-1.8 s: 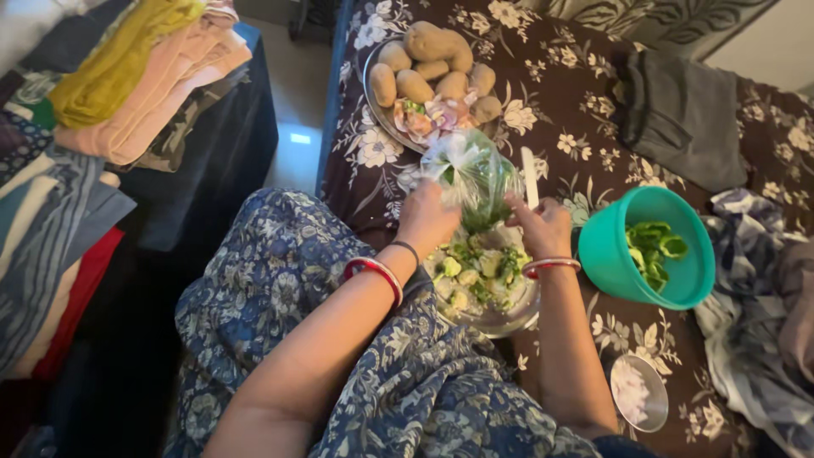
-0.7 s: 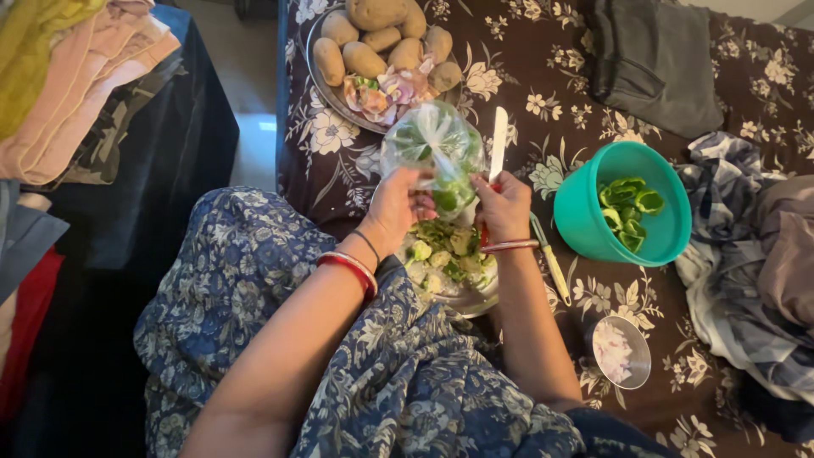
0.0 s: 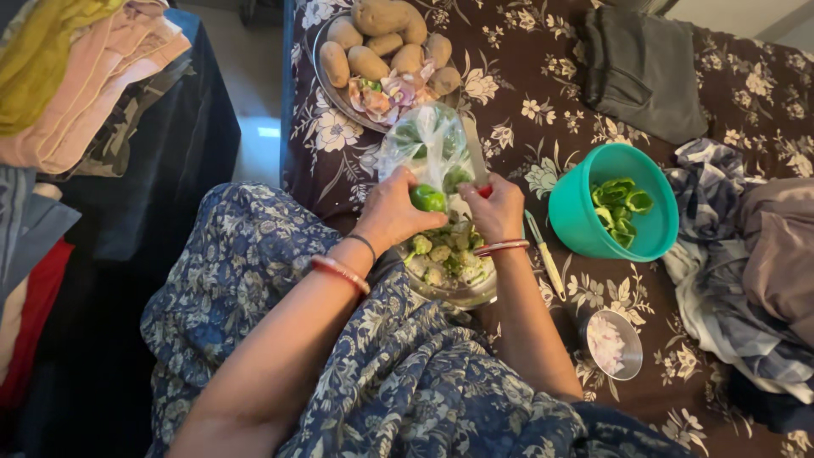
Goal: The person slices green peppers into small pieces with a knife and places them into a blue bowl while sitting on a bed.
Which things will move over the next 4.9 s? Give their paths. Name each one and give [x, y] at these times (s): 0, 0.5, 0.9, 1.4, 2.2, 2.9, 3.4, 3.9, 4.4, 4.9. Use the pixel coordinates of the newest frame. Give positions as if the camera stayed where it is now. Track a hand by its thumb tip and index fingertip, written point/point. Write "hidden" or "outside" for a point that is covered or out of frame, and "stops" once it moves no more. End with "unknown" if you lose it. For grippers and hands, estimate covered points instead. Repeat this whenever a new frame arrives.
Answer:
red-handled knife: [476, 159] [497, 172] [474, 193] [458, 190] [497, 183] [487, 190] [456, 209] [495, 180] [481, 217] [643, 174]
green bell pepper: [429, 200] [449, 205] [464, 227] [456, 213] [467, 225] [445, 227] [442, 240] [439, 210] [434, 218] [416, 220]
left hand: [443, 218]/[415, 183] [451, 230]/[454, 182] [450, 227]/[467, 206] [452, 231]/[453, 191] [438, 225]/[466, 200] [444, 223]/[445, 217] [443, 227]/[450, 217] [447, 215]/[446, 198] [442, 215]/[441, 197] [416, 201]/[426, 194]
right hand: [460, 184]/[470, 189] [495, 209]/[488, 215] [457, 258]/[466, 229] [459, 236]/[446, 256] [479, 223]/[475, 221] [474, 233]/[483, 226] [446, 257]/[453, 234] [471, 219]/[470, 216] [451, 227]/[465, 220] [611, 190]/[654, 172]

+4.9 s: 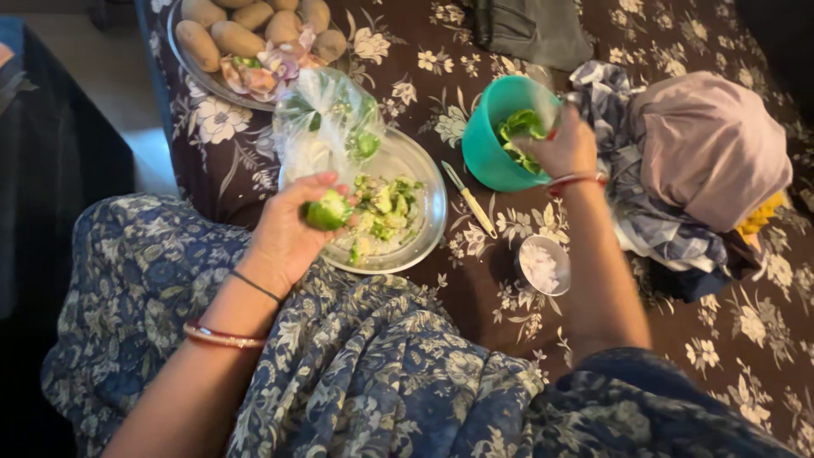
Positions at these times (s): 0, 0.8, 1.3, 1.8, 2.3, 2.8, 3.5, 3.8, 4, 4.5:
red-handled knife: [547, 112] [381, 155] [377, 178] [358, 188] [405, 143] [428, 155] [358, 159] [352, 172] [348, 179] [343, 179]
green bell pepper: [328, 210] [357, 194] [363, 215] [360, 214] [350, 194] [325, 181] [344, 199] [353, 213] [353, 215] [351, 203]
left hand: [322, 189]/[332, 179] [338, 195]/[356, 176] [335, 214]/[360, 193] [340, 229]/[360, 195] [348, 213]/[332, 170] [332, 200]/[317, 161] [324, 209]/[349, 182] [321, 214]/[358, 199] [321, 216]/[360, 204] [332, 214]/[357, 196]
right hand: [521, 134]/[557, 108] [354, 222]/[383, 185] [366, 245]/[387, 208] [363, 241]/[357, 221] [389, 185]/[391, 185] [401, 189]/[402, 175] [357, 234]/[388, 189] [360, 248]/[388, 194] [357, 252]/[386, 201] [356, 221]/[362, 203]

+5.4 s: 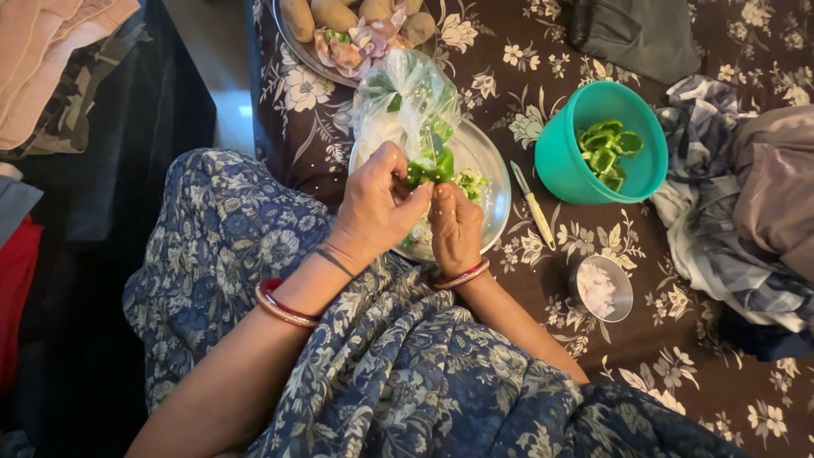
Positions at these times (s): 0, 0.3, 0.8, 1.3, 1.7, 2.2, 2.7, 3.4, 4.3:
red-handled knife: [438, 146] [429, 163] [425, 164] [473, 152] [470, 130] [447, 185] [501, 148] [446, 147] [456, 147]
green bell pepper: [430, 169] [427, 189] [421, 186] [415, 188] [417, 174] [409, 189] [402, 178] [408, 179] [413, 179]
left hand: [428, 186]/[407, 173] [414, 189]/[423, 168] [425, 207]/[418, 182] [414, 211]/[425, 162] [408, 203]/[413, 147] [414, 206]/[404, 185] [401, 185]/[401, 174] [407, 193]/[409, 169] [410, 195]/[408, 177]
right hand: [444, 187]/[432, 211] [446, 195]/[439, 227] [440, 191]/[440, 233] [474, 172]/[464, 181] [455, 168]/[451, 161] [425, 201]/[430, 189] [475, 163]/[465, 161] [416, 191]/[428, 192] [429, 172]/[428, 175]

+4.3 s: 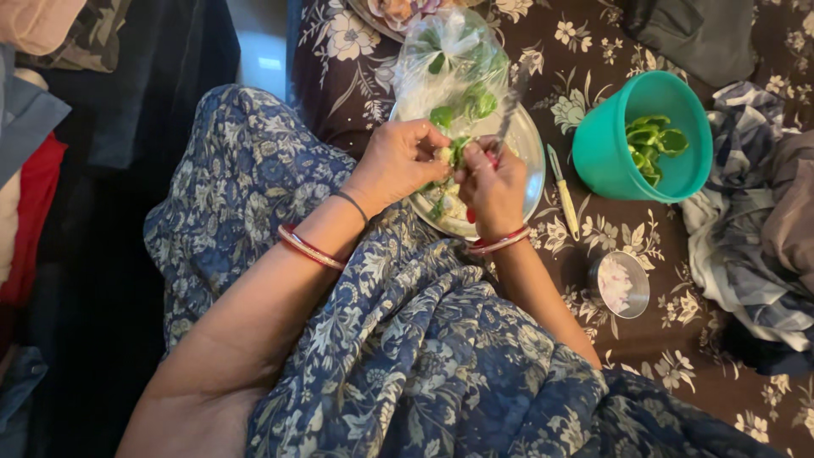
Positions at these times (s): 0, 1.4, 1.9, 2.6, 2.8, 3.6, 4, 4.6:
red-handled knife: [504, 125] [519, 199] [520, 142] [517, 141] [528, 142] [591, 133] [688, 103] [477, 103]
green bell pepper: [453, 153] [473, 195] [473, 171] [466, 178] [460, 163] [460, 161] [435, 176] [435, 176]
left hand: [448, 168]/[448, 150] [453, 173]/[457, 158] [462, 180]/[474, 160] [460, 182]/[462, 167] [458, 173]/[456, 155] [452, 170]/[459, 156] [435, 134]/[446, 119] [428, 124]/[432, 125]
right hand: [471, 147]/[469, 150] [485, 199]/[505, 192] [481, 185]/[486, 176] [484, 168]/[483, 171] [485, 164]/[481, 167] [536, 157]/[537, 153] [650, 128]/[660, 128] [450, 111]/[462, 112]

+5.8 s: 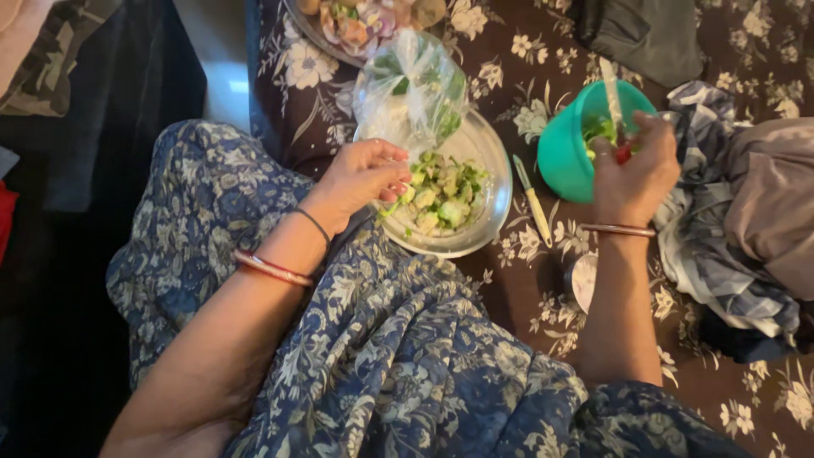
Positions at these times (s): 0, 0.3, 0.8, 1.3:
red-handled knife: [616, 112] [505, 129] [480, 66] [486, 112]
green bell pepper: hidden hidden [393, 84] [403, 124]
clear plastic bag of peppers: [410, 90] [423, 99] [410, 66] [422, 90]
left hand: [402, 170]/[406, 162] [401, 141]/[406, 131] [440, 128]/[421, 95] [419, 146]/[397, 105]
right hand: [600, 141]/[626, 130] [495, 127]/[501, 126] [455, 110]/[463, 112] [473, 119]/[477, 114]

